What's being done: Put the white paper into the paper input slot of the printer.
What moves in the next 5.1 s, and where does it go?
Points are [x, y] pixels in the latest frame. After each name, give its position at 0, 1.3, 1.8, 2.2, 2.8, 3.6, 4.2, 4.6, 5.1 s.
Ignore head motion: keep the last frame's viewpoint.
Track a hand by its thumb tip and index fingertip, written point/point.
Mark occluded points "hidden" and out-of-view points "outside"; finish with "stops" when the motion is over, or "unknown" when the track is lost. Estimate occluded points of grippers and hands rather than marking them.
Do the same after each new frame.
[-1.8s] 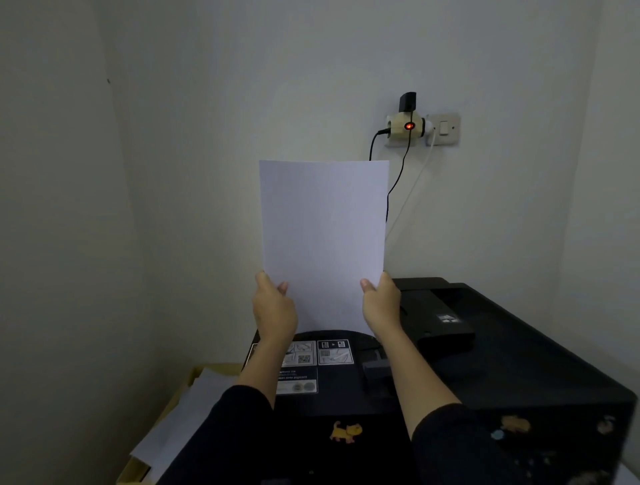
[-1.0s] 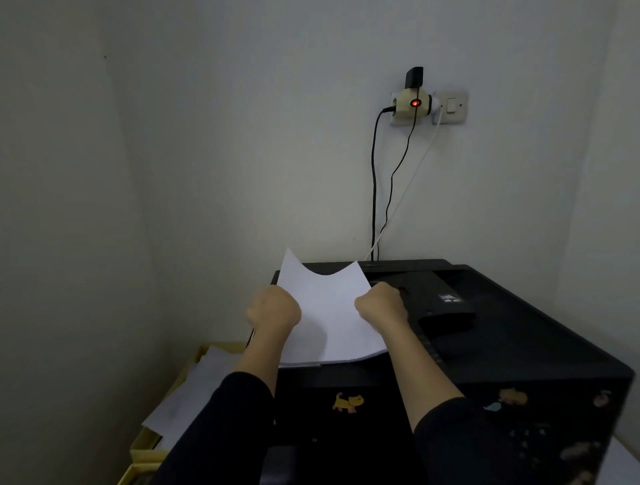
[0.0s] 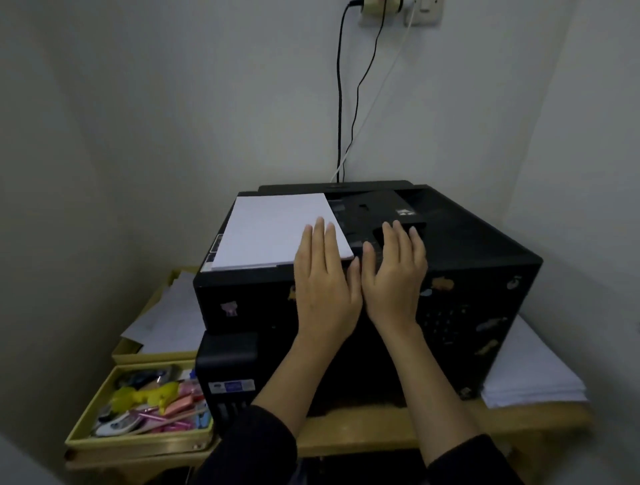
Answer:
black printer paper tray: hidden [349, 405] [349, 426] [347, 421] [344, 427] [345, 426] [352, 437] [353, 450] [356, 447]
left hand: [353, 257]/[325, 226] [326, 375]/[354, 392] [336, 381]/[358, 401] [356, 411]/[299, 437] [366, 413]/[335, 404] [379, 477]/[343, 462] outside outside outside
right hand: [371, 244]/[386, 227] [403, 371]/[398, 383] [402, 381]/[425, 434] [396, 401]/[449, 412] [386, 406]/[394, 399] [405, 464]/[408, 445] outside outside outside

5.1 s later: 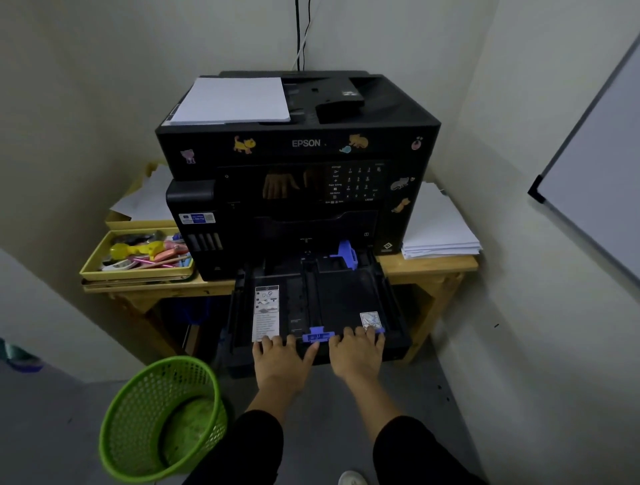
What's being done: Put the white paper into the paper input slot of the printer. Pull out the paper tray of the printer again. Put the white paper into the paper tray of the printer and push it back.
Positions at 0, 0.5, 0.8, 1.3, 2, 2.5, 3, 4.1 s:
stack of white paper: [235, 99] [235, 99] [235, 99] [233, 95] [238, 87] [250, 51] [228, 10] [291, 131]
left hand: [314, 343]/[288, 334] [292, 260]/[265, 240] [274, 162]/[244, 139] [237, 95]/[221, 93] [232, 90]/[214, 93] [210, 55]/[192, 56] [197, 60]/[184, 59] [234, 170]/[237, 160]
right hand: [338, 332]/[347, 331] [308, 251]/[325, 233] [295, 160]/[311, 139] [285, 80]/[293, 82] [281, 87]/[279, 89] [293, 61]/[289, 69] [273, 57]/[277, 51] [347, 166]/[338, 161]

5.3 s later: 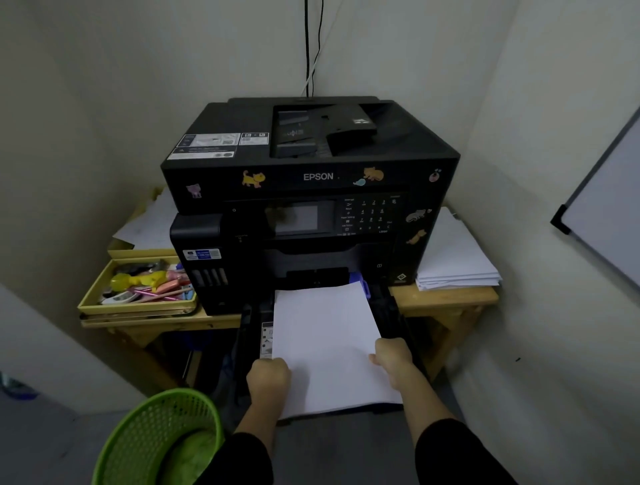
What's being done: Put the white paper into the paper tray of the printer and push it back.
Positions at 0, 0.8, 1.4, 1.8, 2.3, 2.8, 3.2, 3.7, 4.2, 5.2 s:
stack of white paper: [328, 346] [324, 329] [323, 324] [323, 324] [321, 323] [321, 322] [322, 324] [322, 324] [320, 306] [318, 274]
black printer paper tray: [326, 358] [326, 358] [326, 358] [326, 358] [326, 358] [326, 358] [326, 358] [327, 351] [323, 336] [320, 291]
left hand: [278, 369]/[273, 374] [280, 344]/[276, 348] [279, 336]/[274, 339] [306, 380]/[296, 329] [296, 376]/[281, 325] [299, 374]/[282, 324] [282, 368]/[246, 336] [269, 389]/[230, 384] [271, 359]/[231, 354] [272, 239]/[270, 276]
right hand: [381, 353]/[378, 356] [372, 334]/[370, 336] [364, 323]/[365, 325] [361, 371]/[355, 316] [366, 371]/[360, 311] [362, 366]/[358, 314] [383, 354]/[415, 322] [411, 369]/[418, 376] [403, 342]/[408, 349] [375, 252]/[383, 291]

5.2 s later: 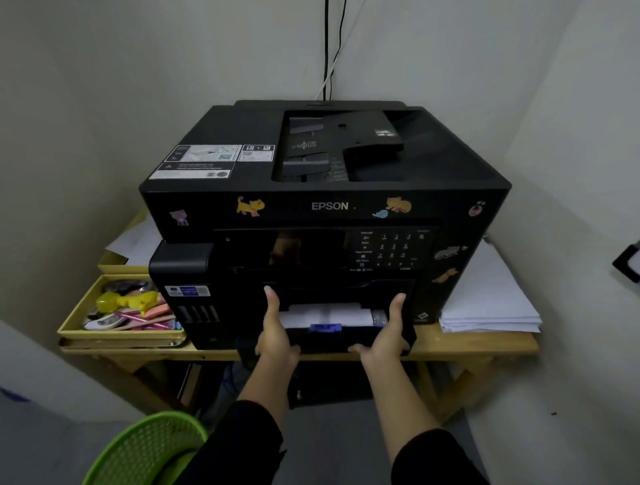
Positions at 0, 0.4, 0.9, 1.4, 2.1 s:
black printer paper tray: [326, 333] [328, 317] [328, 313] [329, 305] [328, 313]
left hand: [270, 279]/[269, 311] [269, 259]/[277, 296] [273, 260]/[282, 287] [273, 268]/[279, 288] [325, 308]/[269, 312]
right hand: [395, 294]/[401, 335] [385, 272]/[398, 318] [384, 269]/[389, 300] [382, 269]/[389, 298] [342, 302]/[384, 298]

